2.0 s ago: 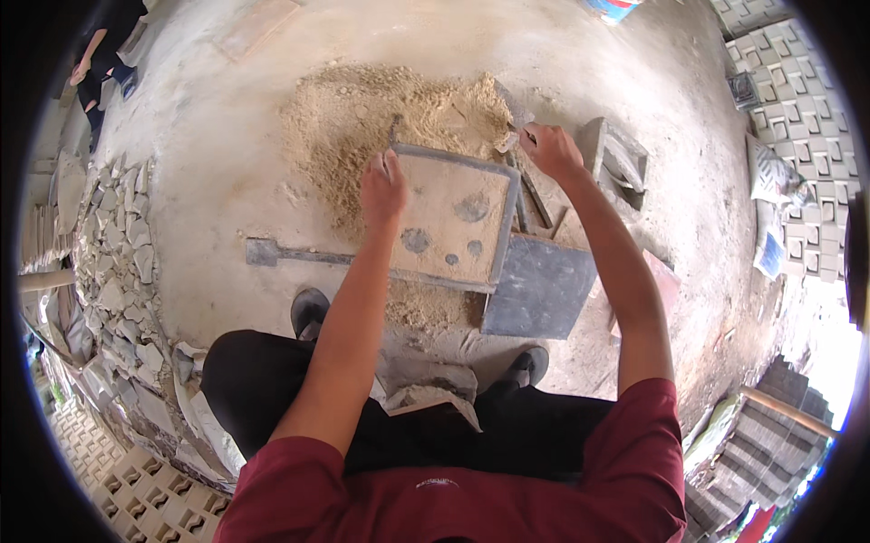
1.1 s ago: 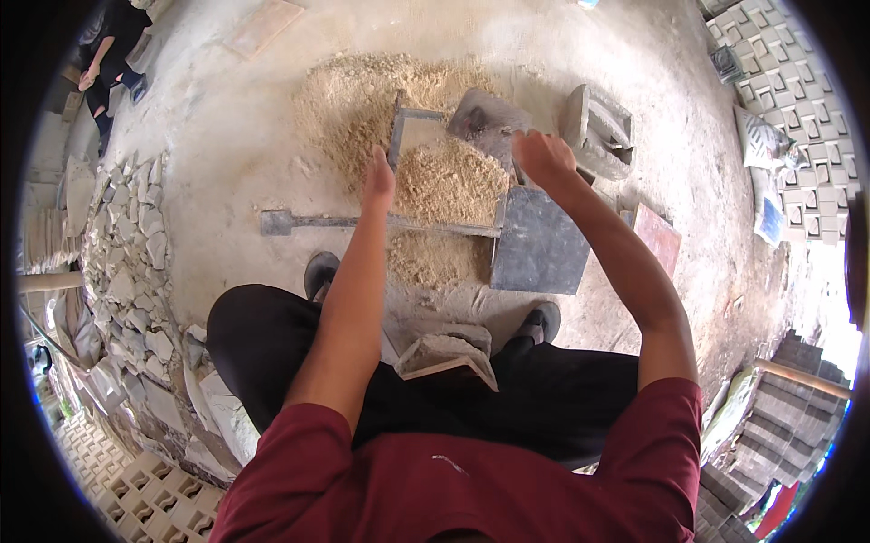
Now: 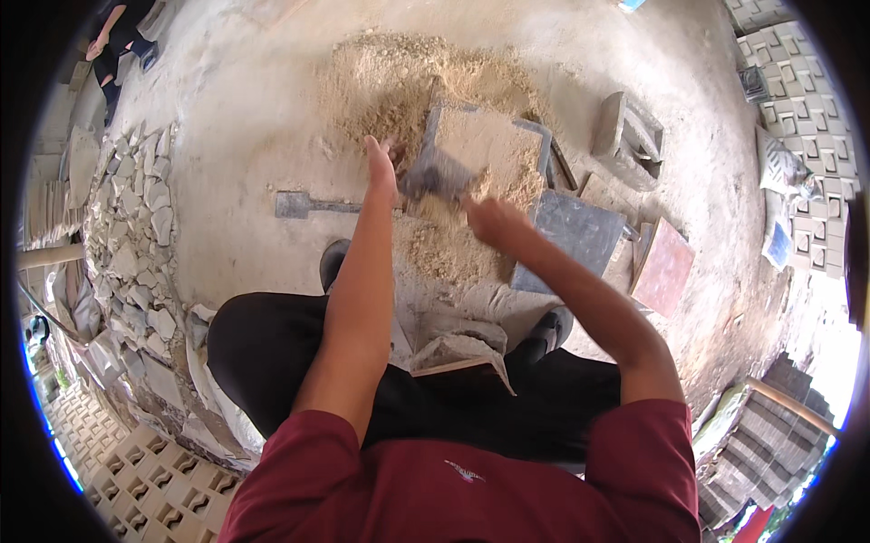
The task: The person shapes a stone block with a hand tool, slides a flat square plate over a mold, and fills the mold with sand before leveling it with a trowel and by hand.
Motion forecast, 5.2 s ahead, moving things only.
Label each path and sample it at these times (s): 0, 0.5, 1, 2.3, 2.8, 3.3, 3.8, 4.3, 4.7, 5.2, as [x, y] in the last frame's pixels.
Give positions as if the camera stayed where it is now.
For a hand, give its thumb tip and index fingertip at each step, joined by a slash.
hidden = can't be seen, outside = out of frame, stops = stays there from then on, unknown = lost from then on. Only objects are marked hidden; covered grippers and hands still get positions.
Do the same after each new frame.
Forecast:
square metal trowel: [440, 178] [470, 161] [498, 121] [532, 146] [504, 228] [490, 127] [464, 235] [506, 211] [546, 155] [510, 258]
left hand: [368, 136]/[397, 134] [454, 129]/[431, 110] [492, 93]/[484, 59] [530, 122]/[530, 90] [502, 205]/[498, 169] [484, 110]/[478, 78] [456, 217]/[440, 181] [500, 196]/[489, 161] [539, 142]/[533, 108] [508, 229]/[501, 193]
right hand: [476, 214]/[470, 204] [506, 193]/[491, 182] [530, 138]/[538, 150] [550, 156]/[562, 169] [522, 240]/[530, 244] [503, 141]/[519, 149] [489, 248]/[493, 252] [525, 227]/[532, 233] [558, 169]/[569, 178] [527, 258]/[536, 263]

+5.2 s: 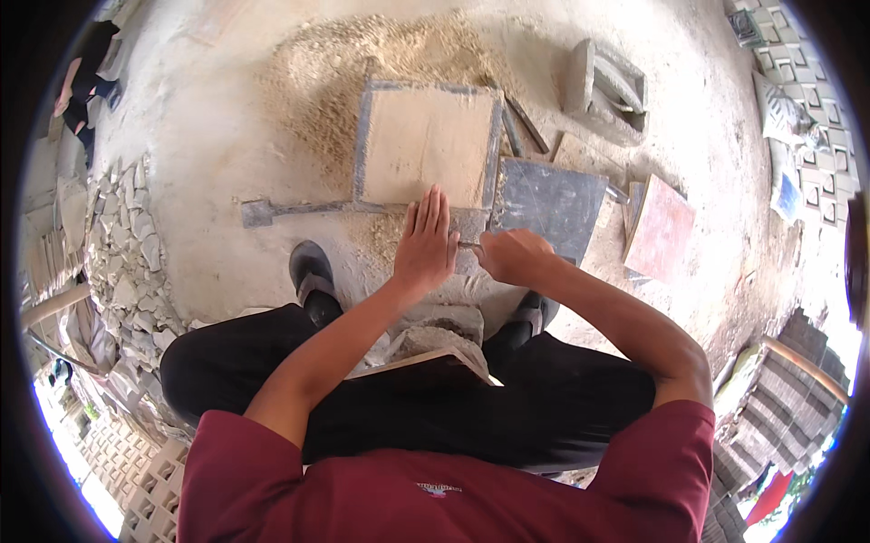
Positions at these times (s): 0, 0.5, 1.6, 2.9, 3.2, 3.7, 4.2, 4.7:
square metal trowel: [464, 239] [446, 139] [457, 227] [392, 223] [435, 107] [378, 218] [453, 219] [462, 201]
left hand: [457, 208]/[443, 169] [441, 136]/[432, 101] [455, 230]/[441, 191] [303, 123]/[333, 118] [337, 124]/[374, 117] [259, 122]/[281, 106] [363, 111]/[352, 105] [346, 121]/[363, 133]
right hand: [482, 238]/[495, 240] [474, 158]/[483, 158] [485, 241]/[493, 239] [434, 238]/[445, 232] [465, 148]/[479, 155] [417, 231]/[432, 231] [480, 242]/[494, 241] [498, 219]/[514, 222]

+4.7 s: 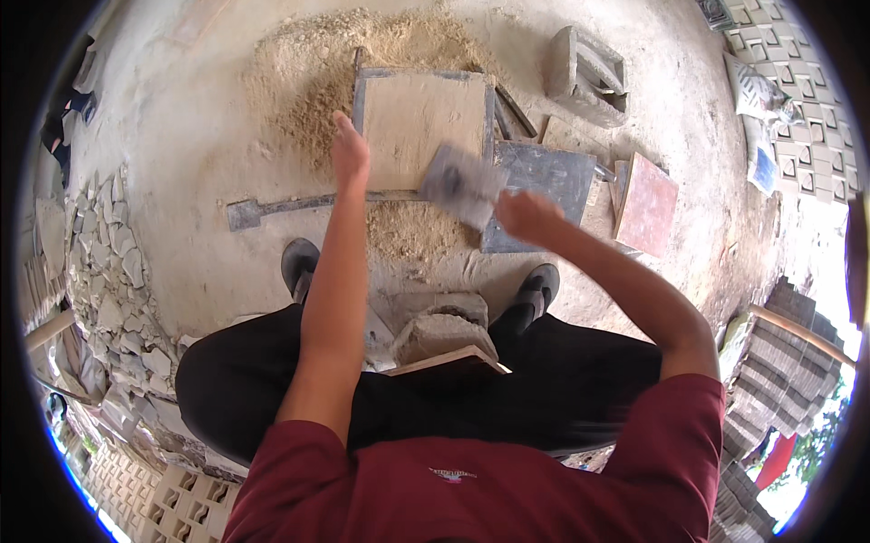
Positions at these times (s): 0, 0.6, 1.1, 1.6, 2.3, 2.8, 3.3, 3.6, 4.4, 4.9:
square metal trowel: [464, 186] [447, 26] [430, 48] [448, 35] [471, 40] [534, 48] [545, 54] [525, 62] [475, 94] [437, 195]
left hand: [344, 110]/[359, 124] [356, 118]/[366, 147] [358, 117]/[357, 133] [355, 118]/[362, 132] [400, 98]/[362, 83] [435, 82]/[406, 58] [468, 142]/[449, 106] [454, 140]/[444, 101] [472, 74]/[461, 44] [428, 164]/[409, 128]
right hand: [501, 201]/[515, 204] [478, 45]/[493, 53] [454, 48]/[458, 51] [467, 46]/[476, 50] [495, 65]/[513, 77] [555, 71]/[564, 81] [574, 84]/[577, 90] [552, 89]/[558, 98] [494, 98]/[506, 109] [463, 200]/[473, 205]

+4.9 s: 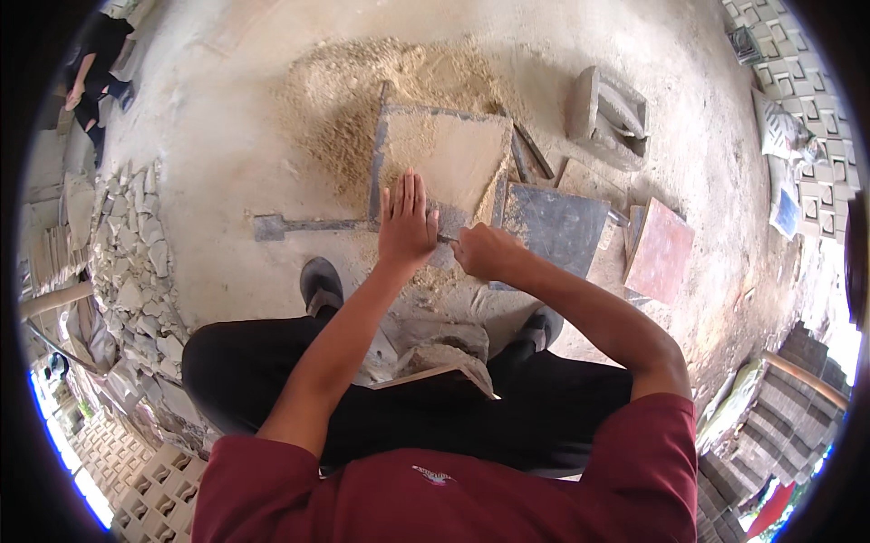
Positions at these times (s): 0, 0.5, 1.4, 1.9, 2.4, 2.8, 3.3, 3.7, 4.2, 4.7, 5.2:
square metal trowel: [442, 233] [428, 173] [462, 207] [498, 140] [481, 249] [446, 149] [429, 259] [412, 142] [451, 208] [476, 199] [488, 227]
left hand: [435, 203]/[419, 167] [416, 151]/[396, 119] [452, 183]/[431, 150] [487, 123]/[466, 93] [471, 234]/[453, 198] [437, 132]/[417, 100] [418, 239]/[395, 207] [401, 124]/[380, 96] [441, 190]/[418, 155] [467, 180]/[449, 145] [481, 210]/[460, 172]
right hand: [465, 240]/[475, 245] [445, 184]/[457, 189] [481, 217]/[496, 226] [515, 161]/[530, 172] [497, 264]/[510, 270] [467, 157]/[484, 163] [453, 274]/[464, 276] [428, 152]/[443, 157] [476, 218]/[487, 223] [490, 207]/[506, 217] [508, 239]/[520, 247]

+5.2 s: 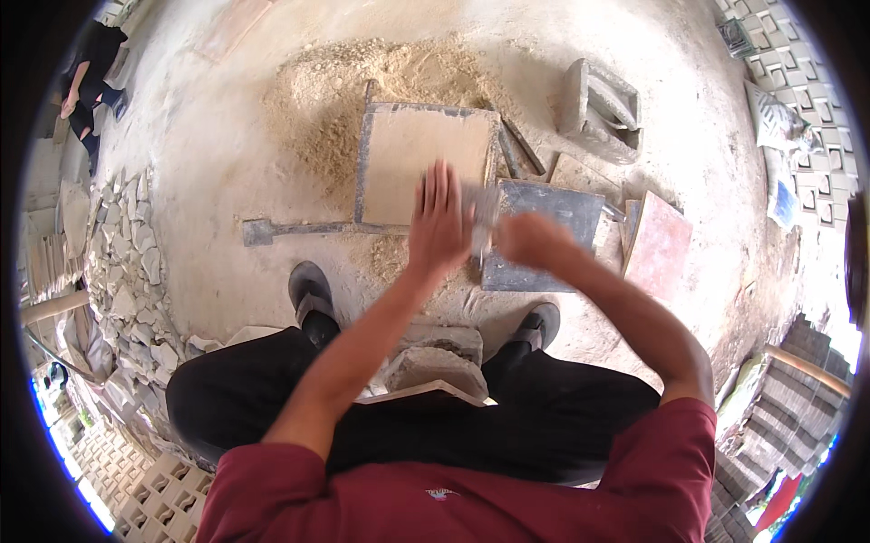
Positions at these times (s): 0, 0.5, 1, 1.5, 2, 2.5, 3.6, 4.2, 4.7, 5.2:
square metal trowel: [478, 221] [487, 212] [469, 157] [457, 191] [423, 237] [443, 190] [453, 146] [447, 155] [399, 246] [419, 245]
left hand: [471, 204]/[447, 165] [479, 196]/[465, 159] [458, 145]/[438, 113] [444, 185]/[422, 150] [408, 222]/[388, 193] [339, 150]/[367, 156] [328, 148]/[367, 141] [323, 147]/[372, 132] [301, 152]/[356, 135] [341, 138]/[364, 135]
right hand: [499, 233]/[513, 241] [501, 224]/[514, 234] [489, 178]/[505, 188] [476, 212]/[491, 217] [455, 255]/[464, 255] [480, 214]/[489, 218] [474, 168]/[500, 181] [473, 193]/[492, 199] [439, 255]/[456, 252] [456, 244]/[475, 246]

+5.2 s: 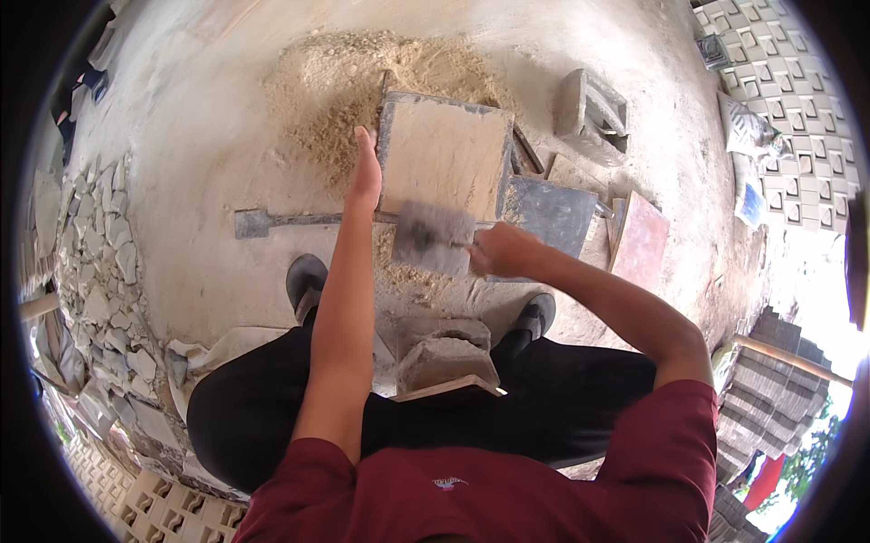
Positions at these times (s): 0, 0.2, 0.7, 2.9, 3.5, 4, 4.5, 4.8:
square metal trowel: [435, 238] [512, 130] [496, 194] [495, 180] [505, 101] [447, 79] [472, 67] [466, 91]
left hand: [365, 124]/[380, 125] [461, 109]/[440, 88] [492, 181]/[485, 143] [489, 178]/[478, 142] [402, 108]/[382, 97] [384, 83]/[371, 85] [381, 86]/[373, 89] [364, 108]/[367, 113]
right hand: [474, 237]/[489, 239] [531, 149]/[546, 164] [511, 201]/[524, 211] [511, 194]/[528, 203] [535, 131]/[545, 139] [465, 87]/[476, 88] [486, 79]/[500, 82] [492, 107]/[507, 110]

